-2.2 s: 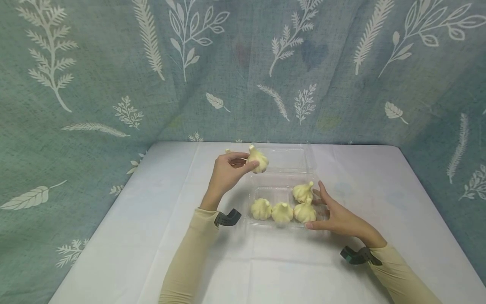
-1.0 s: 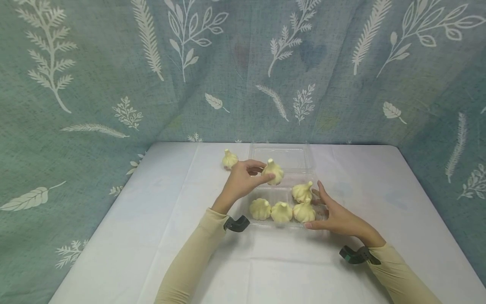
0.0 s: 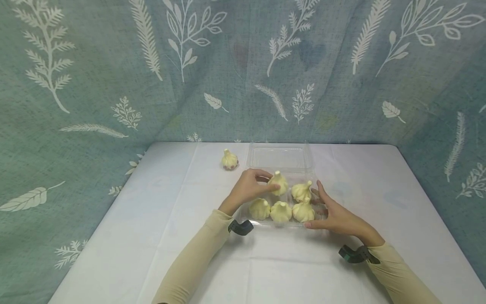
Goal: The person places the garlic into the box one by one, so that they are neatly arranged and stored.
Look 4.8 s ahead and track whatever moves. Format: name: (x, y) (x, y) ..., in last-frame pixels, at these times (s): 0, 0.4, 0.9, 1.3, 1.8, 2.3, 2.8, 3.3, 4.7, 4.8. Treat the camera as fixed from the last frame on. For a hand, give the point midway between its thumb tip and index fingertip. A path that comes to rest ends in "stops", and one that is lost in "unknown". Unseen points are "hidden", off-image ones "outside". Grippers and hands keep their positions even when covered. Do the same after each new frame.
left hand: (268, 183) (269, 187) (269, 188) (270, 190) (271, 190) (267, 183) (252, 165) (232, 150) (207, 148) (207, 149)

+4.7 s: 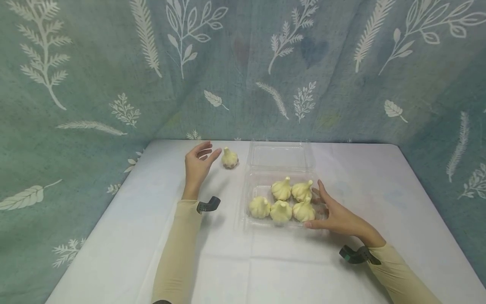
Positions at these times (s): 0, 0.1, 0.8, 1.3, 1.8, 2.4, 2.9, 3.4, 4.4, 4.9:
left hand: (207, 146) (207, 147) (215, 157) (219, 160) (218, 161) (215, 163) (216, 161) (218, 155) (225, 155) (229, 157)

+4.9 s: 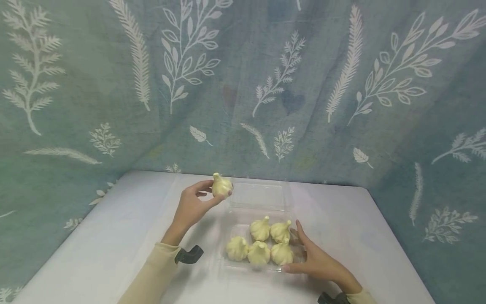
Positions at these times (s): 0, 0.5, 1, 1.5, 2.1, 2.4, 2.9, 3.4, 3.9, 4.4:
pale garlic bulb: (222, 187) (226, 193) (230, 196) (234, 201) (237, 207) (239, 210) (240, 215) (241, 218) (242, 221) (243, 223)
left hand: (213, 189) (215, 194) (219, 196) (222, 201) (225, 207) (226, 211) (228, 215) (230, 219) (231, 221) (233, 223)

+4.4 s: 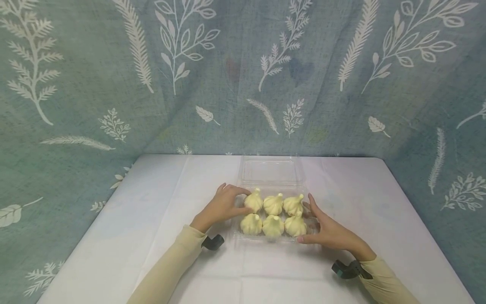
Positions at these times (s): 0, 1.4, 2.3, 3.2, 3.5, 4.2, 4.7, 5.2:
left hand: (243, 202) (237, 190) (217, 166) (227, 177) stops
right hand: (294, 214) (295, 213) (320, 162) (299, 178) stops

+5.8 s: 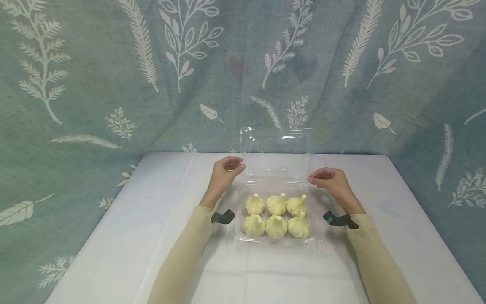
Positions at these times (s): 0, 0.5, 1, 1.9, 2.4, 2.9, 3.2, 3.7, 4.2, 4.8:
clear plastic clamshell box: (276, 203) (277, 203) (277, 205) (277, 209) (277, 212) stops
left hand: (235, 163) (233, 153) (231, 154) (226, 185) (224, 201) (225, 211) (226, 216) (227, 220) (227, 232) (228, 235)
right hand: (301, 178) (302, 174) (304, 163) (308, 190) (308, 205) (308, 211) (307, 215) (309, 222) (308, 223) (307, 243)

